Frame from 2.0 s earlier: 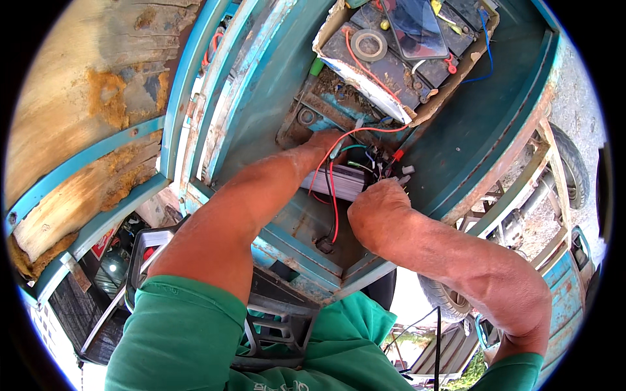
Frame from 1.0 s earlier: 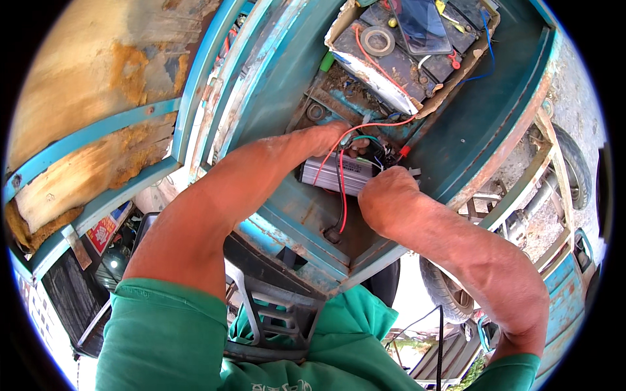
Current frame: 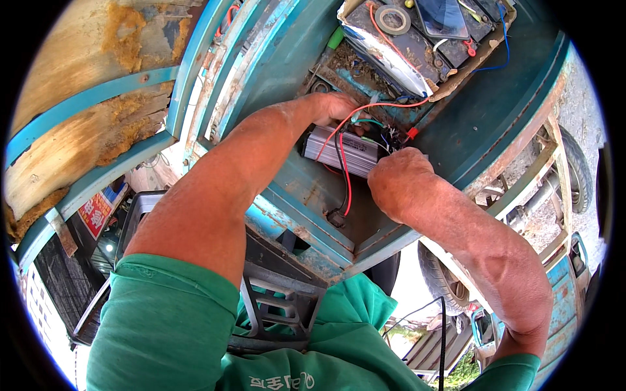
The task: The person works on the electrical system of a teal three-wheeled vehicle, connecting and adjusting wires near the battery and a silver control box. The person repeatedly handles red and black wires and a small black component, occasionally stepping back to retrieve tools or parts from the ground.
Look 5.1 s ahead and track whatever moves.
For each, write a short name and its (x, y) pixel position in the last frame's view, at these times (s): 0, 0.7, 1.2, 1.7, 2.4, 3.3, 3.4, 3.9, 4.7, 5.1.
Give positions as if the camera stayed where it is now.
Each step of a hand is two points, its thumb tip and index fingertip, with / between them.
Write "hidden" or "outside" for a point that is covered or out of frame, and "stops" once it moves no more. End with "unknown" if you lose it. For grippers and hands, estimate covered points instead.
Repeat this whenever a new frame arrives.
silver control box with black end cap: (341, 152) (341, 152) (341, 152) (341, 152) (341, 152) (341, 152) (341, 152) (341, 152) (357, 144) (355, 141)
left hand: (371, 119)/(367, 126) (354, 118)/(351, 117) (354, 117)/(351, 120) (353, 122)/(355, 127) (365, 140)/(371, 129) (370, 141)/(379, 123) (372, 140)/(384, 119) (379, 150)/(392, 135) (354, 133)/(360, 127) (348, 131)/(344, 126)

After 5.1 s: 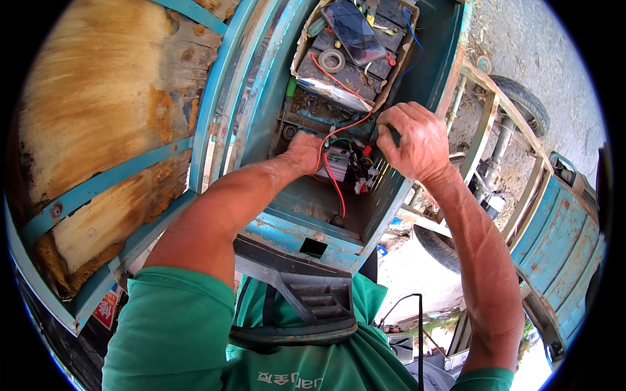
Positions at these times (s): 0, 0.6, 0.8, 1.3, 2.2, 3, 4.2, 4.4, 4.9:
silver control box with black end cap: (331, 162) (320, 154) stops
left hand: (322, 158)/(317, 155) (336, 137)/(329, 133) (330, 138)/(329, 129) (349, 132)/(344, 127) (339, 124)/(345, 122) (339, 123)/(343, 123) (335, 135)/(343, 128) (341, 134)/(346, 129) (336, 124)/(338, 124)
right hand: (387, 131)/(391, 125) (387, 131)/(392, 126) (385, 132)/(389, 126) (386, 129)/(390, 124) (386, 129)/(390, 124) (387, 128)/(390, 122) (359, 142)/(360, 135) (356, 135)/(356, 139) (333, 140)/(344, 133)

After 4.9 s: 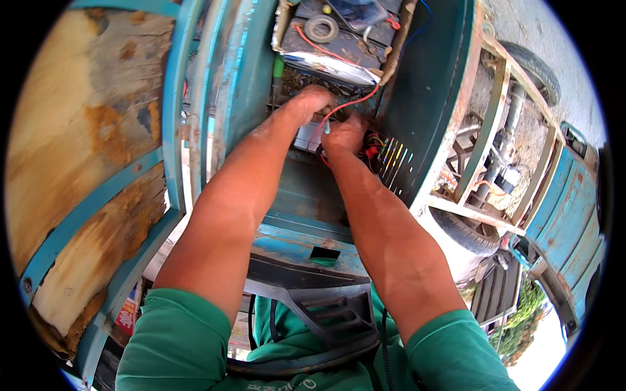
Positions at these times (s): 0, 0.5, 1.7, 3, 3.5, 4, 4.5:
right hand: (334, 121)/(347, 112) (334, 117)/(342, 113) (334, 113)/(336, 112) (341, 116)/(344, 110) (340, 112)/(342, 109) (337, 112)/(342, 109) (330, 130)/(340, 125)

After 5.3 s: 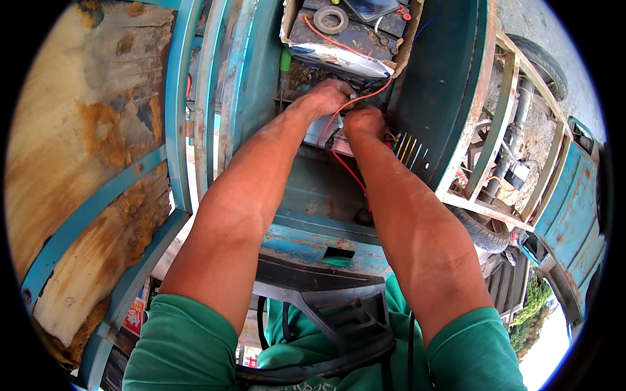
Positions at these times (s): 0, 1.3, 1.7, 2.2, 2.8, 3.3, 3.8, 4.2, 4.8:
red and black wire pair: (348, 170) (348, 170) (348, 170) (348, 170) (331, 159) (328, 150) (362, 215) (385, 188) (385, 200)
right hand: (352, 110)/(354, 112) (358, 111)/(358, 109) (358, 113)/(361, 109) (360, 112)/(360, 109) (342, 119)/(356, 111) (315, 192)/(331, 170) (374, 151)/(371, 148) (407, 188)/(409, 179) (404, 191)/(417, 177)

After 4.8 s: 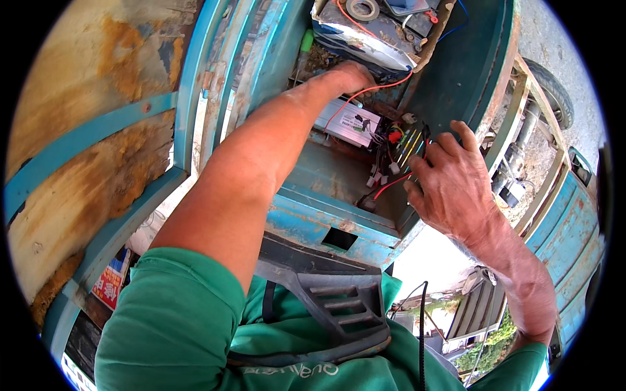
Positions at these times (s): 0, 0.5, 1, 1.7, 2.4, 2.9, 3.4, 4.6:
silver control box with black end cap: (347, 122) (347, 122) (350, 125) (361, 140) (375, 129) (361, 140) (347, 142) (397, 115)
red and black wire pair: (408, 174) (405, 170) (400, 176) (400, 170) (389, 175) stops
orange battery lead: (387, 85) (387, 85) (387, 85) (387, 85) (387, 85) (384, 86) (382, 89) (403, 82)
left hand: (375, 92)/(371, 88) (324, 86)/(314, 88) (326, 101)/(315, 112) (345, 123)/(324, 128) (360, 112)/(370, 129) (356, 117)/(359, 133) (354, 111)/(357, 130) (341, 145)/(332, 149)
right hand: (413, 180)/(427, 169) (411, 183)/(427, 174) (409, 186)/(423, 177) (405, 189)/(422, 175) (394, 142)/(402, 115) (377, 127)/(384, 116) (367, 141)/(374, 141) (426, 127)/(412, 85)

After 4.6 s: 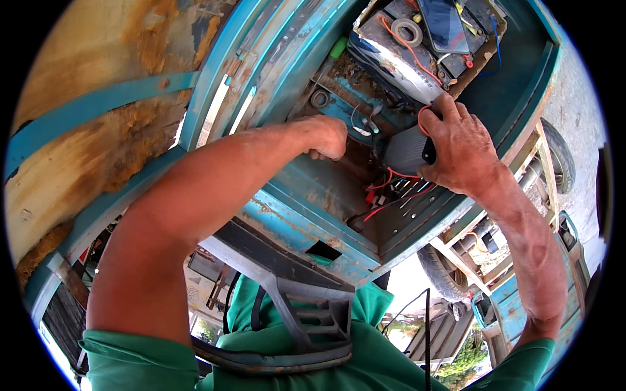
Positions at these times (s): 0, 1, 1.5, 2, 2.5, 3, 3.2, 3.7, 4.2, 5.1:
silver control box with black end cap: (409, 152) (418, 154) (419, 156) (421, 153) (424, 150) (419, 151) stops
orange battery lead: (422, 115) (433, 124) (444, 126) (445, 123) (436, 122) (426, 121) (427, 121) (426, 121) (425, 120) (430, 120)
left hand: (344, 159)/(334, 161) (343, 133)/(344, 129) (346, 130)/(346, 128) (350, 130)/(351, 126) (374, 136)/(367, 136) (375, 140)/(377, 144) (378, 143)/(381, 143) (376, 138)/(377, 139) (370, 140)/(369, 138) (352, 124)/(356, 122)
right hand: (431, 165)/(429, 122) (438, 165)/(438, 122) (442, 177)/(443, 130) (441, 170)/(443, 122) (435, 167)/(437, 120) (432, 167)/(436, 124) (432, 165)/(438, 122) (429, 166)/(438, 126) (431, 164)/(439, 125) (432, 160)/(441, 122)

